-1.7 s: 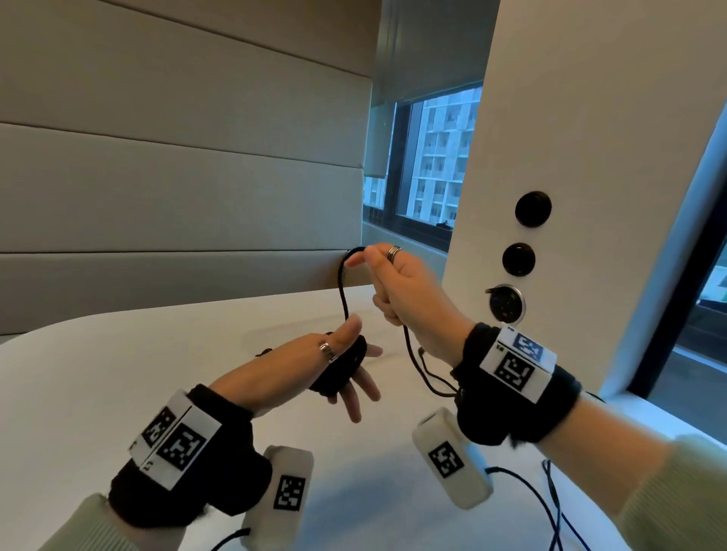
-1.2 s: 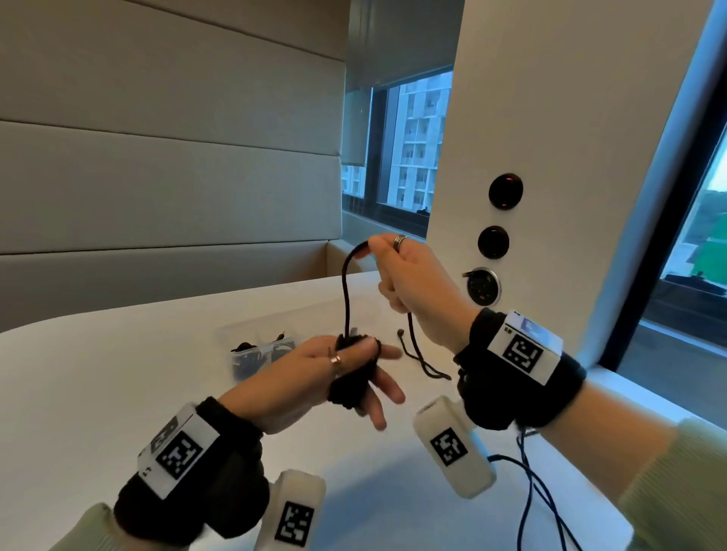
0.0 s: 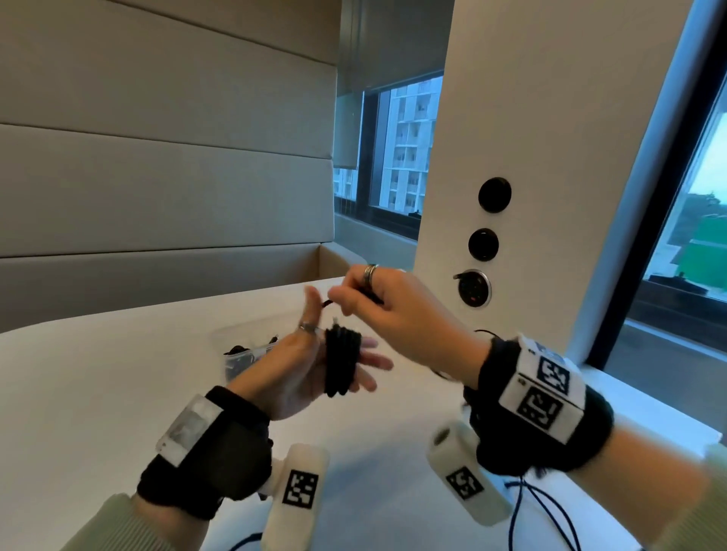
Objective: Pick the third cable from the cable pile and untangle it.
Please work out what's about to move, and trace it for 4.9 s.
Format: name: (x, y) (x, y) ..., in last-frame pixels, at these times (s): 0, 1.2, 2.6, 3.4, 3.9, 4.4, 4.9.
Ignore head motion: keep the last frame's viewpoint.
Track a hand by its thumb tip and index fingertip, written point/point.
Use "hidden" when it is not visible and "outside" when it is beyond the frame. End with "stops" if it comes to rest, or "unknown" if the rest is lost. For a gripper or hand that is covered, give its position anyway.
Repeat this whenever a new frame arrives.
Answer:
thick black cable: (341, 359) (309, 318) (324, 297) (333, 313) (337, 322) (343, 331) (338, 331)
left hand: (318, 281)/(386, 351) (310, 270)/(347, 297) (299, 279)/(315, 278) (314, 282)/(346, 282) (315, 290)/(331, 287) (325, 299)/(338, 300) (324, 301)/(335, 309)
right hand: (333, 286)/(345, 312) (340, 317)/(334, 331) (347, 325)/(340, 336) (362, 297)/(333, 314) (343, 335)/(333, 312) (340, 341)/(344, 316) (346, 327)/(348, 323)

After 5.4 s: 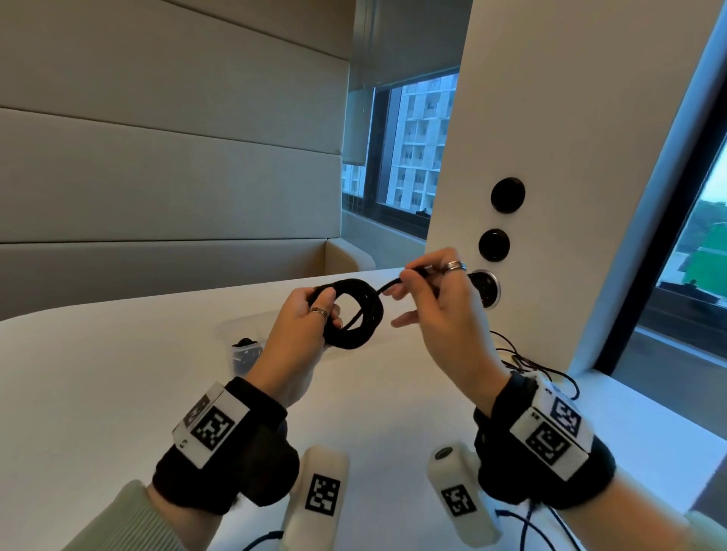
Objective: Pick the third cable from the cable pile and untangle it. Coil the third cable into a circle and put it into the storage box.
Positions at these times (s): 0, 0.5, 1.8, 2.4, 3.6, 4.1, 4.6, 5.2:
thick black cable: (349, 312) (347, 315) (361, 325) (373, 335) (369, 329) (363, 330) (365, 347) (348, 348)
left hand: (331, 289)/(340, 291) (335, 297)/(345, 291) (344, 290)/(354, 309) (362, 307)/(374, 323) (362, 301)/(383, 312) (366, 295)/(391, 306) (375, 293)/(394, 338) (331, 289)/(384, 342)
right hand: (406, 272)/(407, 273) (379, 292)/(368, 292) (366, 340)/(353, 326) (374, 339)/(369, 294) (383, 316)/(392, 304) (371, 327)/(387, 316) (362, 345)/(365, 334) (351, 354)/(360, 338)

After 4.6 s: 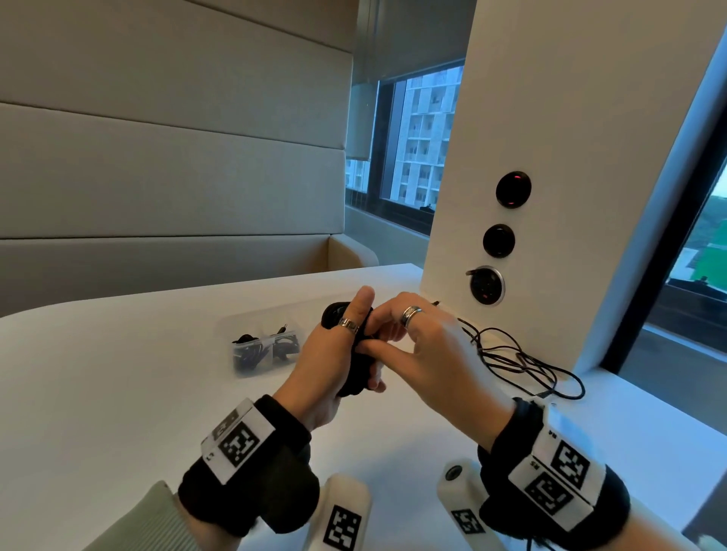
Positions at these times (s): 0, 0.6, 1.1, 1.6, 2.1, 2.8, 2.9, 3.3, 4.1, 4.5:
thick black cable: (350, 350) (335, 348) (356, 301) (352, 299) (327, 349) (329, 363) (330, 363) (329, 365) (334, 346) (334, 346)
long black USB cable: (525, 364) (525, 364) (525, 364) (525, 364) (525, 364) (525, 364) (525, 364) (525, 364) (525, 364) (511, 352)
clear plastic storage box: (290, 337) (290, 337) (290, 337) (312, 344) (312, 362) (315, 364) (316, 363) (316, 365) (313, 365) (323, 345)
left hand: (374, 289)/(395, 336) (330, 285)/(384, 339) (304, 282)/(326, 303) (289, 359)/(289, 359) (293, 379)/(298, 375) (296, 378)/(300, 375) (295, 378)/(301, 375) (293, 378)/(303, 375) (291, 381)/(299, 376) (294, 355)/(297, 350)
right hand: (361, 342)/(364, 332) (350, 352)/(359, 335) (377, 295)/(391, 294) (357, 290)/(369, 290) (342, 332)/(335, 323) (339, 336)/(338, 339) (337, 337)/(335, 339) (337, 330)/(333, 328) (339, 335)/(336, 337) (404, 327)/(398, 315)

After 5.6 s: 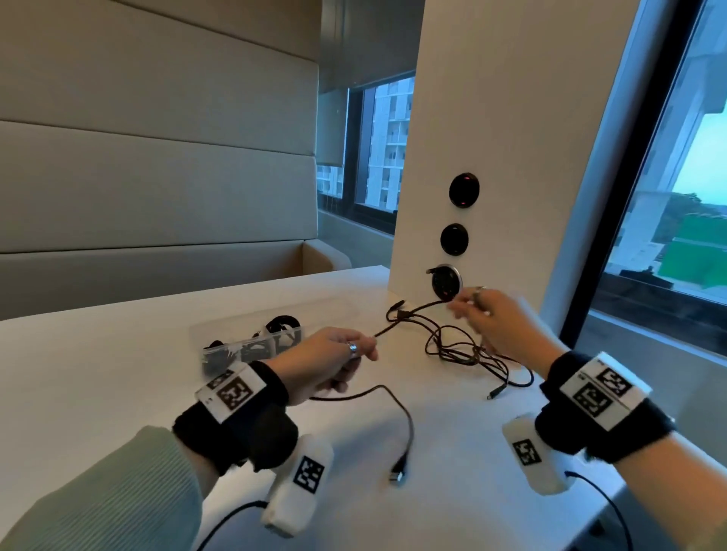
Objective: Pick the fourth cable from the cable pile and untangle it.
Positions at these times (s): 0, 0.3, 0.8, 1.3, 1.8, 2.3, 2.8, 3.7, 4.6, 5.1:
long black USB cable: (411, 316) (427, 303) (340, 316) (276, 369) (307, 323) (319, 336) (337, 309) (311, 304) (284, 280) (314, 318)
left hand: (375, 340)/(376, 361) (306, 316)/(300, 335) (328, 308)/(332, 335) (244, 264)/(279, 255) (306, 287)/(333, 294) (322, 297)/(344, 333) (317, 313)/(317, 347) (310, 296)/(329, 284) (284, 276)/(301, 257) (309, 301)/(325, 322)
right hand: (449, 304)/(447, 314) (521, 299)/(514, 304) (342, 310)/(344, 337) (284, 393)/(276, 413) (320, 319)/(316, 324) (343, 295)/(335, 302) (351, 286)/(352, 296) (321, 341)/(317, 357) (285, 373)/(291, 372) (328, 335)/(334, 333)

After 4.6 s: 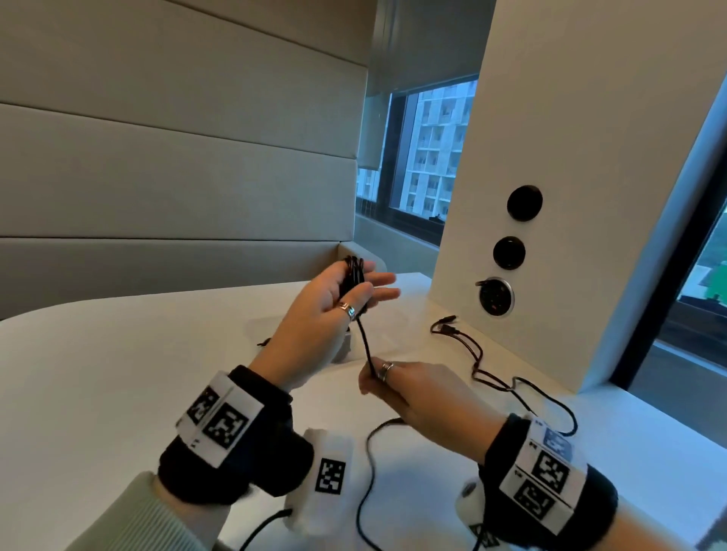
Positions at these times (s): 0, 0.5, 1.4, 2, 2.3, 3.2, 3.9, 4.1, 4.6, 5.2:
long black USB cable: (356, 286) (382, 327) (373, 301) (383, 343) (357, 300) (391, 361) (381, 365) (372, 368) (385, 357) (391, 354)
left hand: (365, 283)/(382, 266) (398, 312)/(415, 335) (378, 299)/(399, 279) (402, 326)/(406, 354) (372, 304)/(383, 297) (385, 324)/(396, 330) (368, 299)/(365, 326) (364, 297)/(358, 323) (393, 322)/(387, 330) (381, 335)/(375, 332)
right hand: (360, 381)/(357, 379) (399, 345)/(397, 343) (361, 367)/(366, 371) (410, 316)/(401, 332) (371, 362)/(379, 372) (404, 322)/(403, 334) (386, 340)/(366, 354) (368, 346)/(357, 348) (387, 345)/(376, 342) (390, 347)/(393, 336)

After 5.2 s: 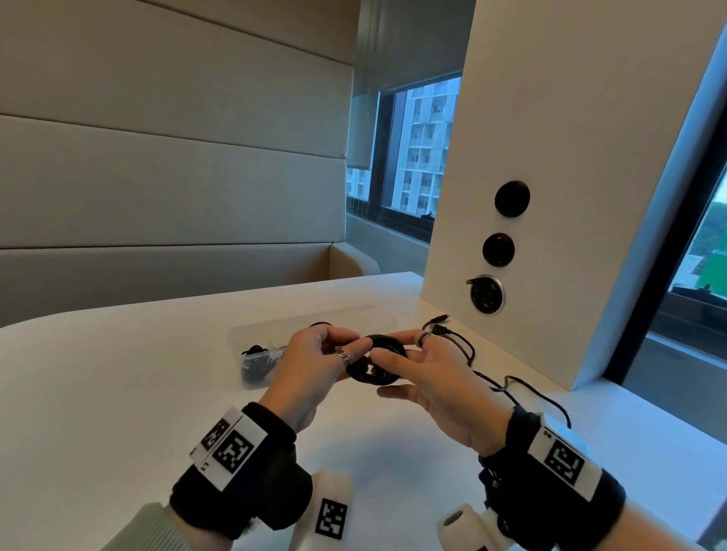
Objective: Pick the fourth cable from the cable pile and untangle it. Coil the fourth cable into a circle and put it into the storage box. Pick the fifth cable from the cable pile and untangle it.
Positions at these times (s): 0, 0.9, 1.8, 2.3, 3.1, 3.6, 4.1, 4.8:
long black USB cable: (376, 359) (429, 342) (373, 343) (363, 371) (363, 384) stops
thin black cable: (498, 383) (498, 383) (498, 383) (498, 383) (498, 383) (498, 383) (498, 383) (488, 330)
clear plastic storage box: (304, 342) (318, 340) (328, 381) (328, 381) (323, 382) (324, 381) (325, 381) (319, 367)
left hand: (366, 339)/(360, 336) (342, 339)/(349, 330) (343, 386)/(344, 384) (343, 384)/(345, 383) (334, 383)/(351, 389) (337, 377)/(341, 393) (347, 380)/(349, 395) (360, 347)/(365, 344)
right hand: (374, 353)/(377, 341) (429, 333)/(419, 326) (369, 327)/(357, 326) (356, 357)/(345, 357) (356, 366)/(353, 353) (367, 371)/(376, 378) (374, 332)/(377, 339) (485, 313)/(481, 315)

